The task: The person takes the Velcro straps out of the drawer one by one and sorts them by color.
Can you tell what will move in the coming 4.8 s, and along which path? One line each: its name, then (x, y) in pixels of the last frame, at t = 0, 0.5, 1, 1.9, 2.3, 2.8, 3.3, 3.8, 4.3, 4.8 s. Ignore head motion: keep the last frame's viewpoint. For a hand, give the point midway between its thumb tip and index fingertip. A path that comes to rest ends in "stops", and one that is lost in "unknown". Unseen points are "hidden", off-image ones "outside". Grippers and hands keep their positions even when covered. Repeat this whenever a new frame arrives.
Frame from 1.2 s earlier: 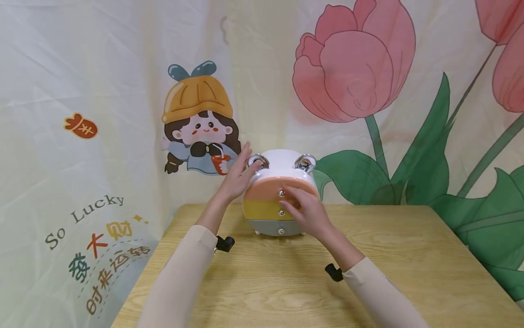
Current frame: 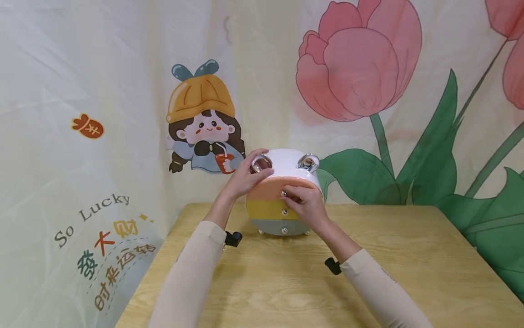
pink drawer with silver knob: (283, 190) (283, 193) (283, 197) (283, 208) (283, 213) (283, 219) stops
right hand: (267, 194) (267, 200) (266, 204) (266, 217) (267, 223) (265, 230) (264, 233) (274, 200) stops

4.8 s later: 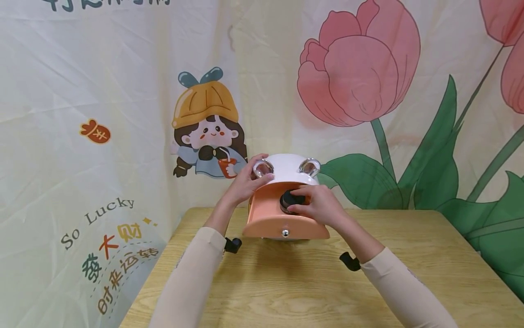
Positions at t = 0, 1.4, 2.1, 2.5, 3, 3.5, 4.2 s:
small black Velcro roll: (295, 198) (310, 178) (332, 180) (336, 187) (338, 197) (337, 210) (336, 219)
right hand: (275, 200) (294, 181) (315, 183) (318, 189) (319, 199) (320, 212) (319, 220)

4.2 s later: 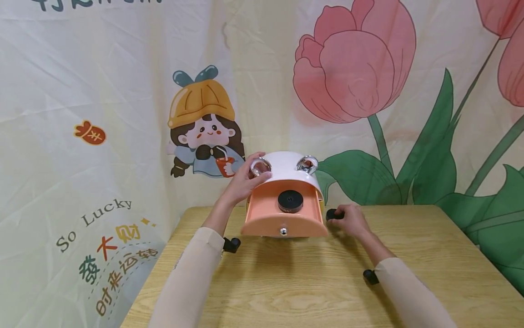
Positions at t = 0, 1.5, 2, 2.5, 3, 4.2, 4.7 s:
right hand: (317, 217) (317, 216) (312, 197) (311, 188) (306, 184) (278, 195) (274, 198)

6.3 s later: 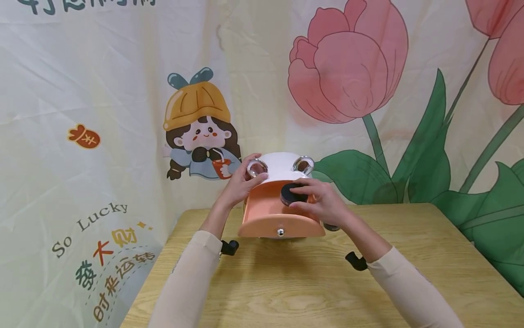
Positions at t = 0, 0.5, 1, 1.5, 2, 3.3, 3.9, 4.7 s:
large black Velcro roll: (294, 194) (307, 187) (321, 186) (334, 188) (335, 201) (338, 231) (338, 235) (338, 238)
right hand: (277, 198) (290, 191) (303, 189) (314, 189) (315, 202) (318, 231) (319, 235) (318, 238)

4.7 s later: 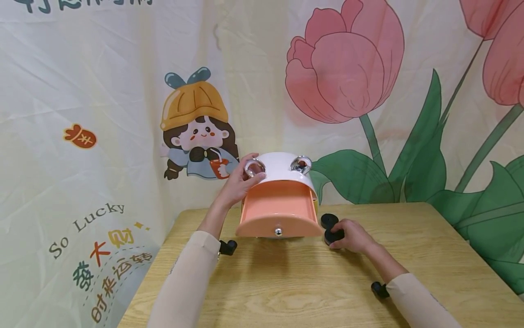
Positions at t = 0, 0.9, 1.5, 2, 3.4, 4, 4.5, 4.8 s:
pink drawer with silver knob: (278, 222) (278, 222) (278, 222) (278, 222) (278, 223) (278, 218) (278, 209) (279, 203)
right hand: (316, 237) (311, 217) (302, 201) (296, 199) (264, 233) (263, 226) (264, 216) (266, 209)

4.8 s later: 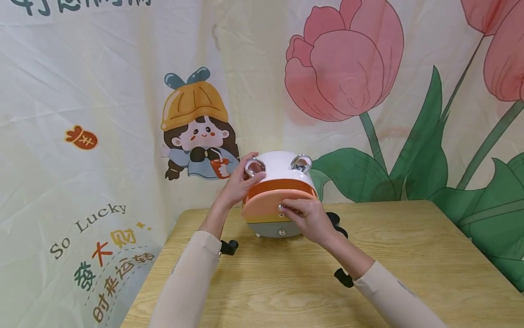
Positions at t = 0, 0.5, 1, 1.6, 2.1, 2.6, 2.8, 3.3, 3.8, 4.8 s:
pink drawer with silver knob: (279, 202) (279, 196) (279, 192) stops
right hand: (266, 209) (266, 202) (265, 196) (265, 195) (266, 198) (268, 213) (266, 217) stops

